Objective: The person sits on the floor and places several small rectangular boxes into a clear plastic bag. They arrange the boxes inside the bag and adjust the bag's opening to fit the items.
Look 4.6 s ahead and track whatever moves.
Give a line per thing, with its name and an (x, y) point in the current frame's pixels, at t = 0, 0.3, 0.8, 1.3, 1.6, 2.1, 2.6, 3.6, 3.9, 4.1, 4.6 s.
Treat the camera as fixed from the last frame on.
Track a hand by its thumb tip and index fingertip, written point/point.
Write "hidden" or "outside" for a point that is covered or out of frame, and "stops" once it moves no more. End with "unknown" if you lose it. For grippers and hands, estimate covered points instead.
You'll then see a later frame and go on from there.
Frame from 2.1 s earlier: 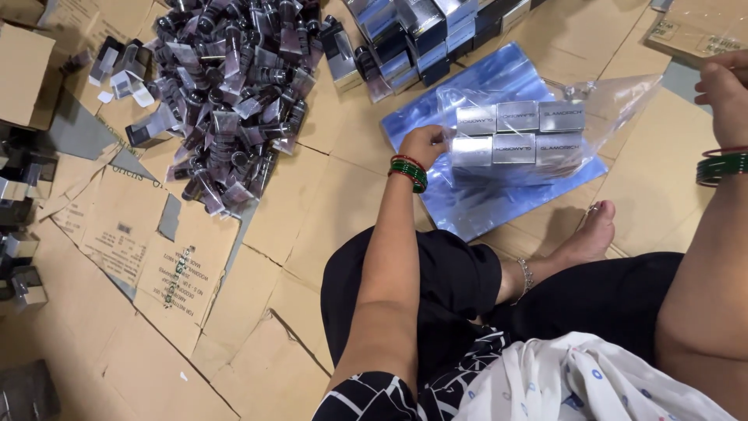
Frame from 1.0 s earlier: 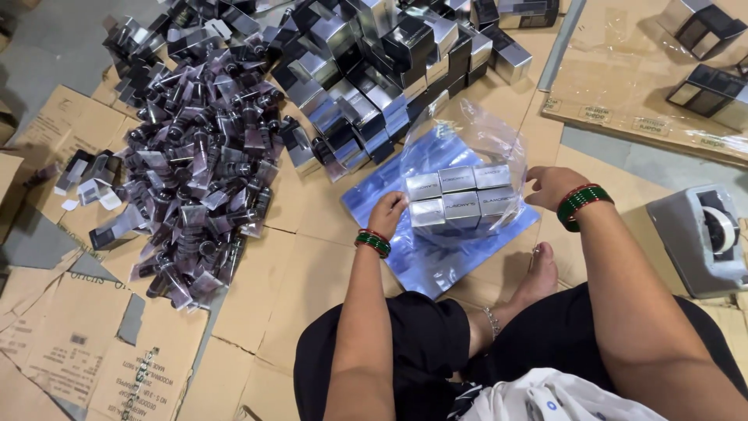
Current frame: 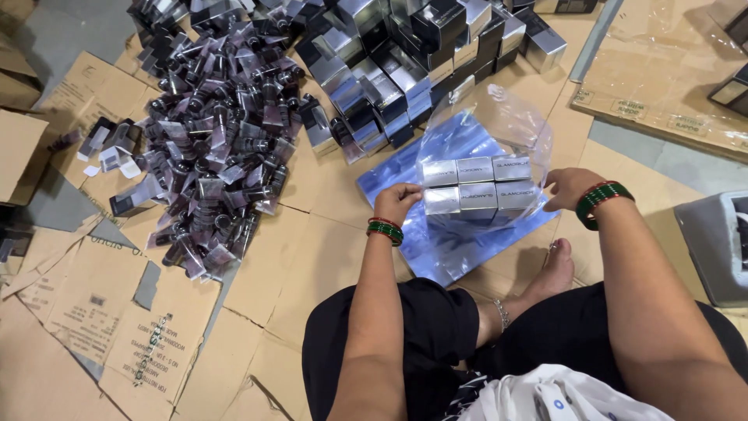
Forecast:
clear plastic bag of silver and black boxes: (478, 191) (483, 191) (476, 188) (496, 184) (449, 201) (457, 196) (464, 197) (479, 188) (484, 178) (483, 188) (480, 193)
left hand: (419, 196)/(419, 189) (424, 194)/(421, 190) (408, 180)/(408, 179) (445, 172)/(441, 164) (449, 173)/(444, 151) (461, 185)/(448, 160) (404, 204)/(395, 198) (477, 183)/(467, 181) (476, 179)/(466, 175) (468, 178)/(452, 166) (404, 192)/(407, 181)
right hand: (547, 209)/(544, 184) (544, 215)/(543, 191) (540, 219)/(545, 188) (559, 214)/(549, 203) (580, 161)/(579, 155) (581, 154)/(579, 156) (603, 132)/(606, 135) (510, 185)/(509, 165) (527, 174)/(523, 175) (522, 175)/(522, 179) (515, 182)/(517, 183)

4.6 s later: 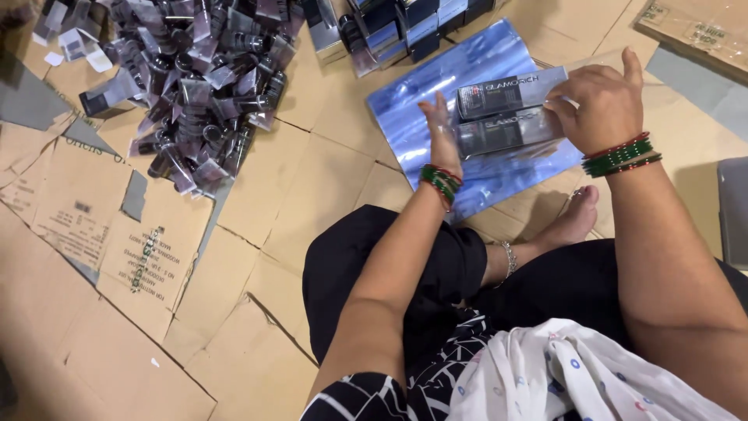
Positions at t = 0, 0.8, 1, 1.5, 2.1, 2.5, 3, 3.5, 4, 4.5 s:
clear plastic bag of silver and black boxes: (512, 115) (519, 117) (523, 115) (523, 120) (521, 122) (521, 119) (512, 114) (518, 119) (524, 112) (527, 111)
left hand: (423, 109)/(426, 95) (520, 126)/(516, 105) (516, 113)/(514, 112) (521, 110)/(514, 108) (527, 111)/(524, 109) (523, 108)/(518, 104) (508, 101)/(502, 99) (518, 109)/(511, 108) (524, 110)/(524, 106) (498, 116)/(500, 119)
right hand: (557, 103)/(561, 105) (546, 105)/(545, 111) (688, 64)/(702, 43) (596, 148)/(582, 149) (554, 153)/(547, 143) (573, 121)/(560, 114) (581, 122)/(566, 103) (611, 111)/(614, 72) (566, 108)/(558, 114) (569, 114)/(564, 96)

